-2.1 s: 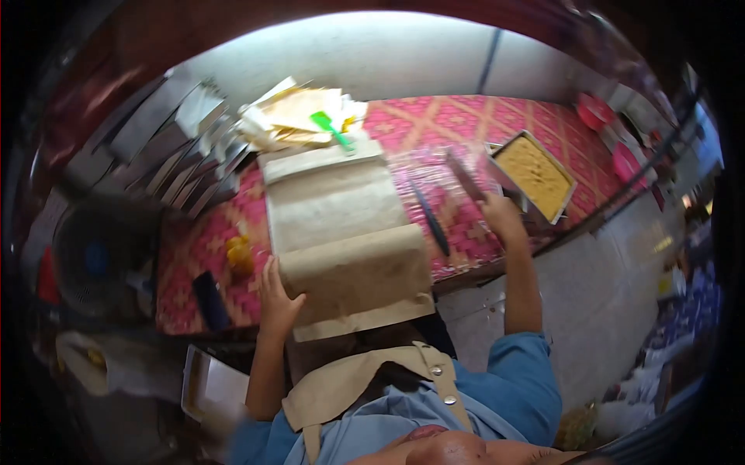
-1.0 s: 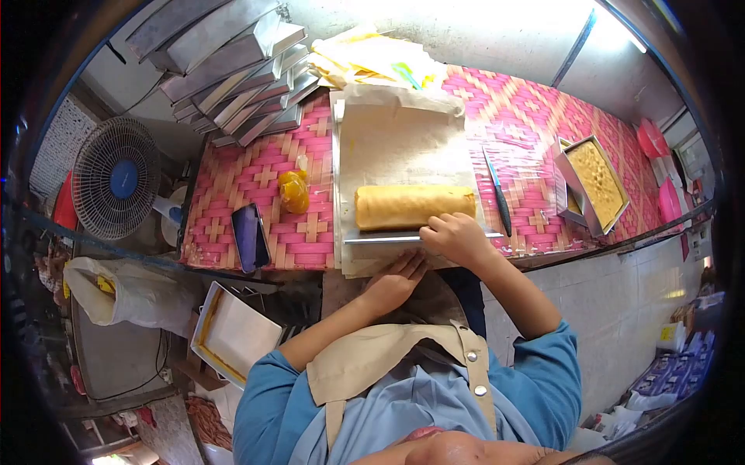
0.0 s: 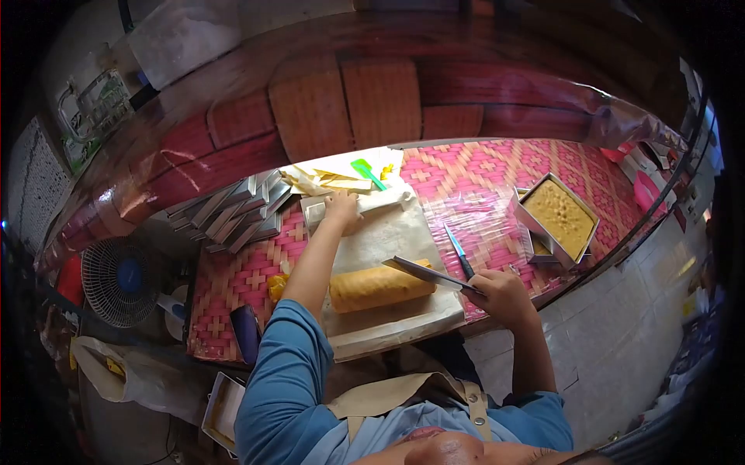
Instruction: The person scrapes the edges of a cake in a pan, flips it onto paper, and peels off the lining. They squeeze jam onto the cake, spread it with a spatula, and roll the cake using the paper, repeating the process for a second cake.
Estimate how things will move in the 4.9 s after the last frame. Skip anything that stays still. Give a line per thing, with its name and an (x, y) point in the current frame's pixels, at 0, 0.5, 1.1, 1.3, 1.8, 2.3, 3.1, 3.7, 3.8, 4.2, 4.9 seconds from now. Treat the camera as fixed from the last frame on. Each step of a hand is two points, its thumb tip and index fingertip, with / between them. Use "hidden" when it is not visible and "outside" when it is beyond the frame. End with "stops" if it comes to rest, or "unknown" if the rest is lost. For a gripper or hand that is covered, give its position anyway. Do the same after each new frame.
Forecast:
flat metal scraper: (433, 277) (437, 235) (387, 310) (386, 317) (384, 298) (386, 296) (422, 351) (488, 249) stops
brown wrapping paper sheet: (382, 256) (386, 299) (383, 288) (384, 285) (381, 273) (378, 268) (390, 282) (387, 327) (385, 328) (337, 333) (605, 11)
left hand: (359, 217)/(355, 199) (380, 339)/(382, 333) (381, 338)/(385, 324) (391, 341)/(392, 326) (392, 338)/(395, 323) (391, 342)/(391, 334) (397, 306)/(387, 269) (392, 358)/(400, 342) (390, 354)/(403, 339) (349, 357)/(341, 321) (573, 225)/(641, 111)
right hand: (468, 295)/(474, 288) (458, 250)/(463, 245) (389, 313)/(386, 308) (388, 319)/(383, 312) (380, 305)/(378, 298) (382, 304)/(379, 296) (432, 345)/(423, 337) (388, 324)/(385, 308) (382, 342)/(377, 322) (366, 401)/(336, 376) (667, 100)/(656, 72)

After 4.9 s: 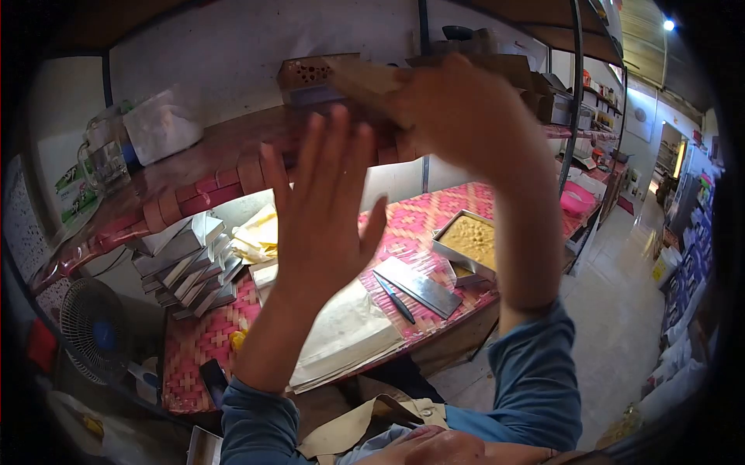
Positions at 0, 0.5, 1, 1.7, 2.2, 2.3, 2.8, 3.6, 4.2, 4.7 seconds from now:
black-handled knife: (395, 299) (395, 299) (390, 291) (510, 257) (407, 305) (394, 314) (321, 292) (337, 318) (355, 345) (394, 336)
square metal cake pan: (469, 244) (469, 244) (469, 244) (475, 246) (344, 319) (336, 332) stops
square yellow sponge cake: (471, 241) (471, 241) (471, 241) (475, 243) (343, 320) (335, 333) stops
left hand: (374, 201)/(362, 135) (350, 328)/(351, 310) (349, 378)/(336, 354) (342, 375)/(336, 359) (289, 343)/(288, 333) (288, 349)/(286, 339) (292, 353)/(280, 336) (295, 355)/(285, 338) (297, 357)/(283, 344) (300, 364)/(286, 348)
right hand: (414, 114)/(415, 101) (423, 98)/(421, 81) (387, 287)/(397, 264) (498, 257)/(505, 259) (393, 302)/(397, 300) (380, 312)/(386, 311) (316, 289)/(309, 287) (348, 277)/(349, 275) (362, 326)/(363, 326) (390, 328)/(389, 329)

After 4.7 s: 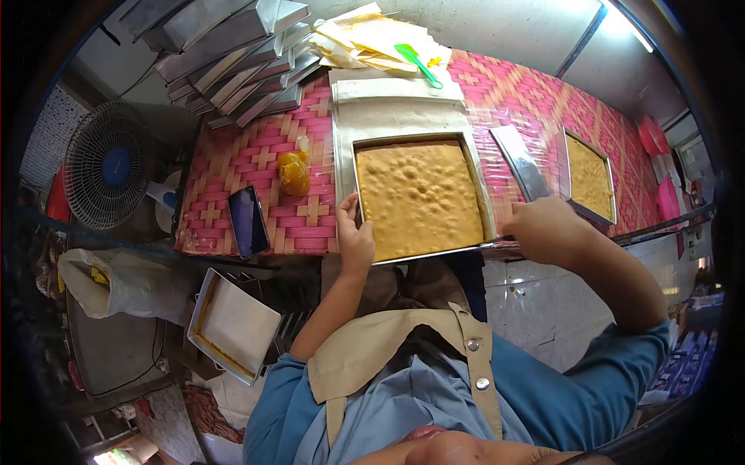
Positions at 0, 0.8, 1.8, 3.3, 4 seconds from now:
black-handled knife: (501, 239) (360, 166) (485, 145) (491, 172) (491, 172)
square metal cake pan: (421, 198) (426, 204) (422, 193) (422, 174) (423, 171)
square yellow sponge cake: (419, 199) (423, 205) (413, 178) stops
left hand: (369, 223)/(356, 195) (368, 219)/(357, 196) (345, 155)/(346, 148) (354, 170)/(358, 155) (354, 170)/(350, 155)
right hand: (519, 244)/(513, 241) (365, 154)/(356, 146) (478, 166)/(480, 159) (485, 156)/(469, 154) (486, 163)/(476, 152)

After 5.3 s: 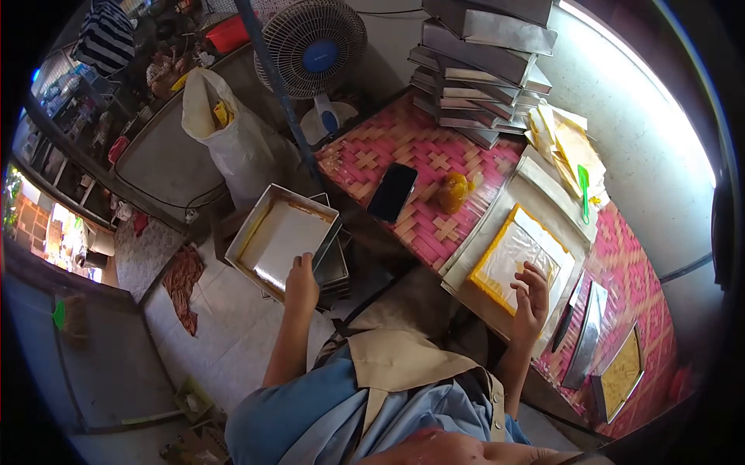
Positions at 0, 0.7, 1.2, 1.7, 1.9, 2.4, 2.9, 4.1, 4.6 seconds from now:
white cake lining paper: (523, 263) (523, 263) (528, 270) (544, 259) (577, 236) (578, 186) (574, 146) stops
piping bag of yellow jam: (454, 192) (454, 192) (454, 192) (454, 192) (454, 192) (454, 192) (466, 190) (571, 275) (541, 289)
left hand: (309, 274)/(309, 256) (342, 282)/(340, 281) (481, 241)/(483, 224) (489, 236)/(494, 225) (493, 241)/(496, 229) (482, 246)/(481, 228) (470, 201)/(457, 165) (494, 230)/(493, 214) (488, 279)/(493, 243)
right hand: (519, 290)/(524, 273) (506, 294)/(508, 290) (487, 288)/(490, 288) (578, 237)/(572, 238) (613, 204)/(608, 207) (593, 115)/(601, 116) (496, 223)/(481, 228) (599, 280)/(590, 270) (551, 275)/(548, 278)

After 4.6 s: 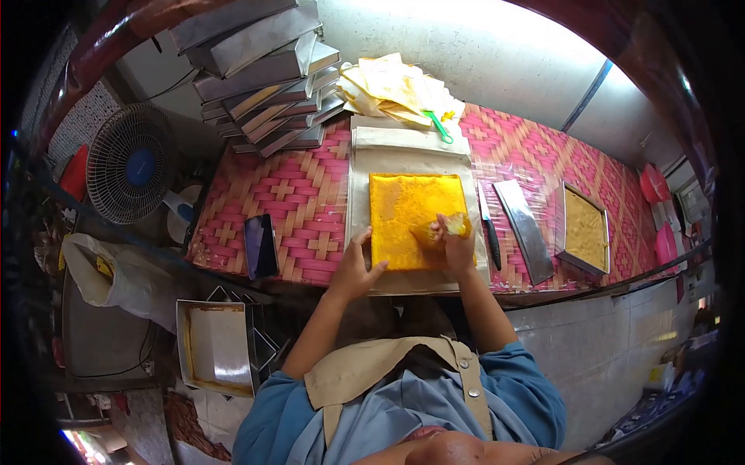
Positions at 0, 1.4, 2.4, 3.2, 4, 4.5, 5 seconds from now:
piping bag of yellow jam: (442, 231) (463, 178) (398, 198) (304, 183) (326, 185) (337, 191) (337, 191)
green plastic spatula: (439, 126) (439, 126) (439, 126) (440, 124) (491, 194) (479, 225) (444, 238)
left hand: (384, 262)/(366, 230) (388, 277)/(367, 236) (382, 219)/(398, 203) (338, 203)/(334, 200) (320, 182)/(318, 183) (326, 217)/(365, 172) (409, 287)/(366, 207)
right hand: (439, 217)/(440, 220) (456, 168)/(451, 159) (415, 192)/(405, 189) (449, 139)/(450, 136) (499, 221)/(489, 224) (476, 256)/(468, 248) (456, 274)/(458, 262)

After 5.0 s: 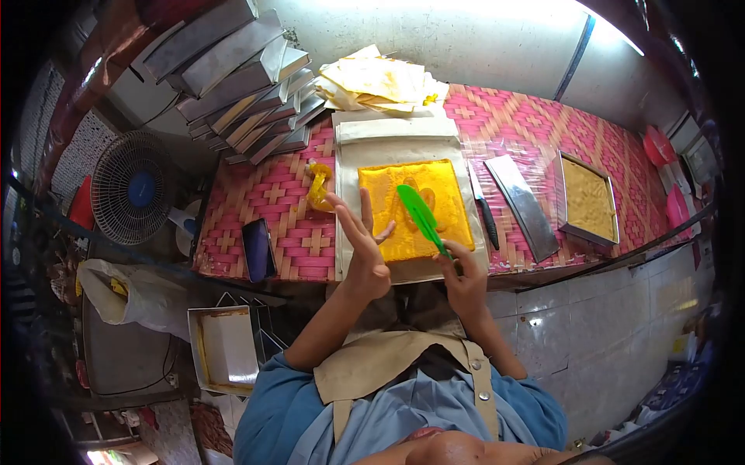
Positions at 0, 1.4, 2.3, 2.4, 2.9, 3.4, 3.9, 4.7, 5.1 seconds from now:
green plastic spatula: (424, 221) hidden (438, 234) (443, 232) (430, 240) (428, 231) (410, 243) (416, 235) (411, 242)
black smartphone: (258, 249) (253, 252) (227, 239) stops
left hand: (380, 274)/(333, 199) (292, 247)/(266, 238) (255, 235)/(234, 224) (278, 227)/(261, 211) (313, 234)/(308, 213) (354, 261)/(369, 239) (377, 273)/(352, 229) (375, 268)/(372, 262) (320, 271)/(312, 271)
right hand: (443, 257)/(444, 244) (285, 205)/(282, 200) (463, 258)/(457, 240) (465, 258)/(461, 239) (455, 263)/(451, 244) (454, 251)/(448, 234) (440, 259)/(430, 248) (441, 253)/(434, 240) (437, 264)/(429, 252)

